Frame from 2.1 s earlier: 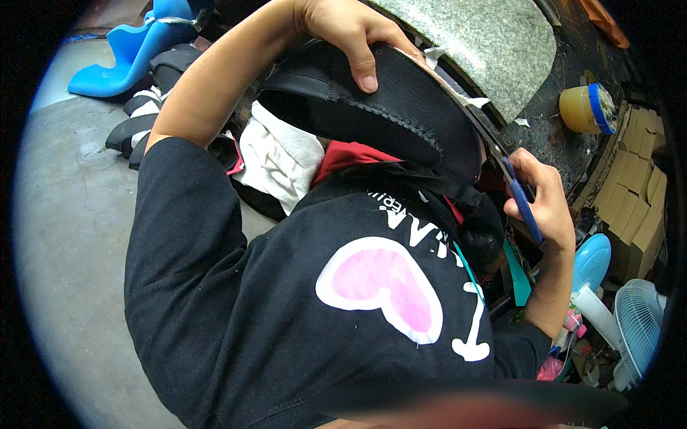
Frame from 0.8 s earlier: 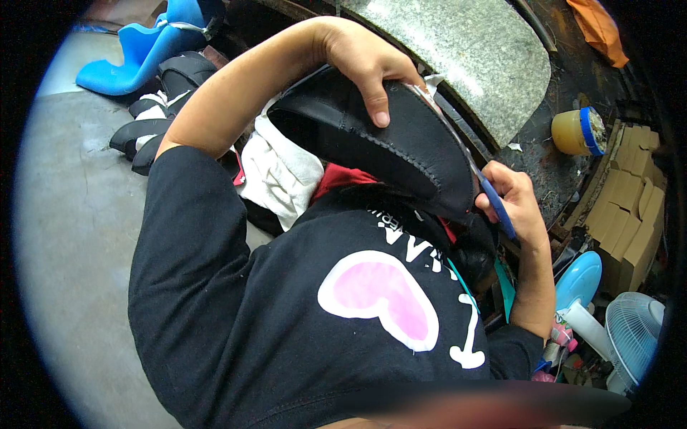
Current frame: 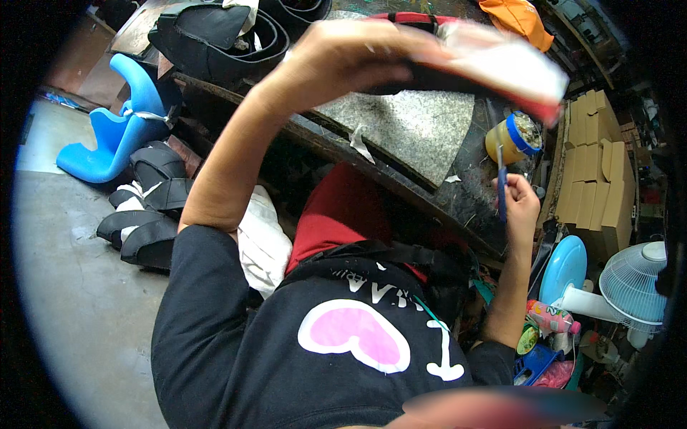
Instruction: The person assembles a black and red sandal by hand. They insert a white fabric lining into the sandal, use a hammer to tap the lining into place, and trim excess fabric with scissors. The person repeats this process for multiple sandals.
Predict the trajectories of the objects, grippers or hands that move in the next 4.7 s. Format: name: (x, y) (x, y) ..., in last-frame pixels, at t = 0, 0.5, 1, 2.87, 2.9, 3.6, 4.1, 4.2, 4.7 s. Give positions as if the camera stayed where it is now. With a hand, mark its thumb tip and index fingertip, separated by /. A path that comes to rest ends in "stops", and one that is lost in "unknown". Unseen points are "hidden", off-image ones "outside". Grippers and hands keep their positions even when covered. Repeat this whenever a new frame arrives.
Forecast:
black and red sandal upper: (462, 62) (390, 101) (388, 106) (378, 107) (378, 107) (380, 107) (383, 106) stops
blue-handled scissors: (501, 172) (462, 73) hidden (450, 79) stops
left hand: (401, 75)/(429, 47) (357, 133)/(382, 129) (347, 57)/(349, 39) (404, 91)/(404, 81) (403, 93)/(403, 82) (396, 110)/(402, 105) (413, 126)/(419, 117) (411, 126)/(424, 114) (426, 139)/(420, 113)
right hand: (497, 182)/(497, 178) (466, 92)/(471, 89) (430, 72)/(441, 51) (425, 121)/(420, 110) (425, 121)/(421, 110) (449, 107)/(451, 81) (448, 107)/(451, 82) (447, 109)/(449, 84) (458, 48)/(454, 36)

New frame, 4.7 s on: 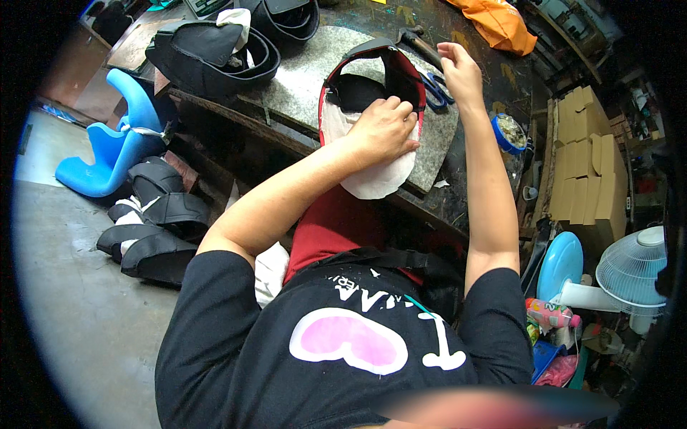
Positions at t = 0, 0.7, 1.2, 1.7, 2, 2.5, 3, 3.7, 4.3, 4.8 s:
black and red sandal upper: (372, 113) (370, 114) (370, 117) (375, 126) (381, 126) (379, 125) (376, 114) (392, 115) (406, 109) (411, 111)
claw hammer with wooden handle: (425, 50) (432, 49) (463, 52) (419, 140) (409, 141) (441, 138) (441, 141) (421, 134) (439, 134) (446, 133)
left hand: (414, 147)/(407, 122) (405, 160)/(427, 137) (330, 109)/(322, 95) (347, 111)/(340, 84) (357, 110)/(351, 86) (349, 105)/(343, 76) (343, 76)/(342, 56) (368, 143)/(367, 132) (349, 108)/(335, 80) (355, 121)/(329, 86)
right hand: (442, 57)/(438, 45) (441, 56)/(445, 57) (464, 65)/(463, 54) (433, 161)/(436, 132) (418, 151)/(420, 118) (451, 156)/(456, 128) (451, 161)/(458, 132) (431, 158)/(435, 128) (449, 156)/(453, 125) (450, 163)/(461, 130)

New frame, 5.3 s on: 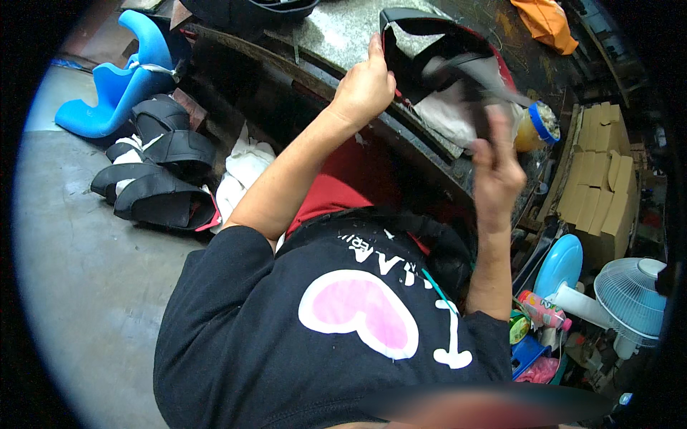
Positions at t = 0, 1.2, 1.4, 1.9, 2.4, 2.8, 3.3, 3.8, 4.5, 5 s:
black and red sandal upper: (451, 75) (526, 15) (566, 7) (539, 66) stops
claw hammer with wooden handle: (478, 105) (466, 126) (466, 126) (466, 126) (461, 122) (464, 121) (548, 158) (464, 107) (465, 128) (551, 107)
black and red sandal upper: hidden outside outside outside outside outside (435, 74) (448, 75) (458, 74) (397, 106)
left hand: (390, 72)/(368, 34) (456, 50)/(481, 28) (422, 88)/(424, 74) (395, 66)/(402, 54) (348, 0)/outside outside outside/(374, 14) (411, 47)/(372, 13) (419, 44)/(400, 13) (426, 23)/(396, 11)
right hand: (477, 136)/(499, 104) (544, 75)/(567, 61) (581, 63)/(590, 54) (559, 84)/(564, 60) (468, 142)/(484, 116) (468, 141)/(480, 122) (543, 176)/(537, 153) (471, 120)/(476, 94) (469, 143)/(480, 117) (529, 128)/(548, 102)

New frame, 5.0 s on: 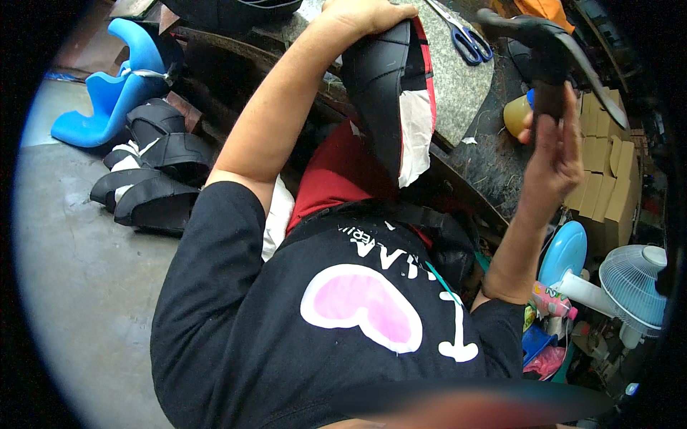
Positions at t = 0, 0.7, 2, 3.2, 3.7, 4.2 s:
claw hammer with wooden handle: (550, 91) (472, 86) (460, 106) (529, 90) (445, 110) (467, 115)
black and red sandal upper: (392, 97) (394, 94) (548, 43) (540, 48) stops
black and red sandal upper: hidden hidden outside (441, 66) (440, 60) (437, 54)
left hand: (416, 11)/(385, 1) (408, 2)/outside (536, 58)/(549, 54) (342, 11)/(364, 23) (336, 11)/(360, 17) outside/(373, 8)
right hand: (528, 114)/(547, 86) (475, 109)/(482, 82) (463, 126)/(473, 102) (522, 109)/(536, 81) (452, 124)/(455, 97) (472, 138)/(479, 109)

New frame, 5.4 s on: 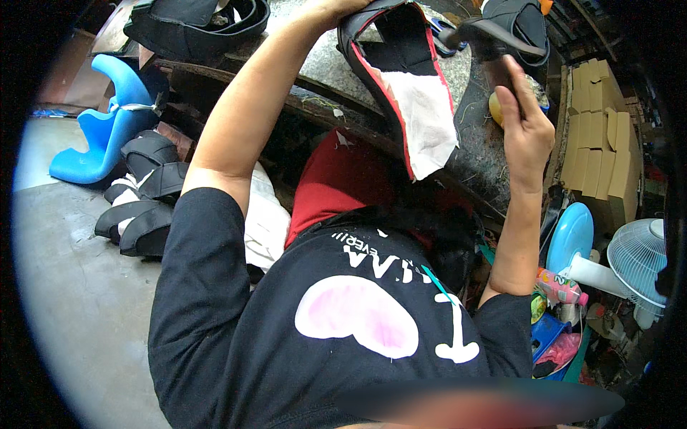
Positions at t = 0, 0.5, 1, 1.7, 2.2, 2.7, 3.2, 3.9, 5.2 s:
claw hammer with wooden handle: (496, 70) (468, 83) (468, 92) (465, 98) (465, 98) (465, 98) (470, 99) (499, 78) (489, 88)
black and red sandal upper: (400, 84) (401, 81) outside (523, 20) (516, 24) stops
black and red sandal upper: hidden hidden outside outside outside outside outside (334, 5) (420, 68)
right hand: (498, 92)/(509, 66) (476, 91)/(484, 68) (464, 112)/(477, 88) (463, 116)/(474, 93) (468, 116)/(476, 94) (468, 114)/(478, 93) (473, 114)/(481, 95) (504, 96)/(512, 76) (480, 114)/(491, 82)

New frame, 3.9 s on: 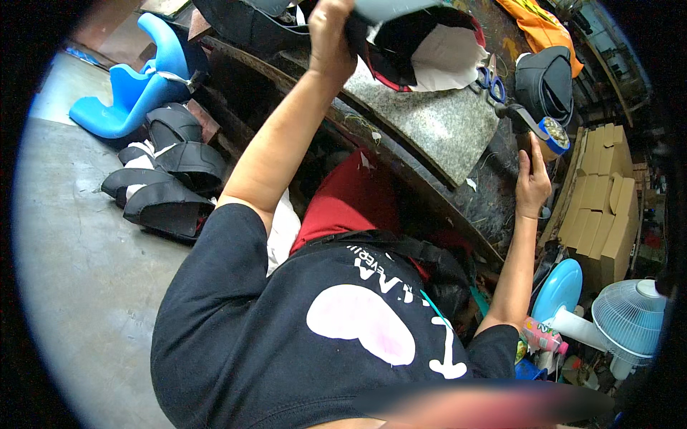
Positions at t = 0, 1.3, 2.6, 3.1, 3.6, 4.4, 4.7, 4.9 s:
claw hammer with wooden handle: (523, 134) (516, 144) (508, 127) (506, 146) (490, 147) (498, 165) stops
black and red sandal upper: (419, 45) (460, 112) (438, 127) (475, 84) (627, 95) (565, 90) (558, 86) (559, 87)
glue jar with blue rim: (545, 142) (545, 142) (545, 142) (545, 142) (545, 142) (549, 168) stops
left hand: outside (407, 34)/(416, 37) (454, 46)/(427, 35) (559, 23)/(526, 14) (627, 106)/(623, 70) (566, 139)/(589, 142) (543, 125)/(567, 128) (554, 132)/(569, 115)
right hand: (523, 151)/(534, 134) (502, 165)/(518, 139) (508, 144)/(517, 122) (501, 157)/(511, 139) (497, 163)/(509, 148) (518, 173)/(548, 163) stops

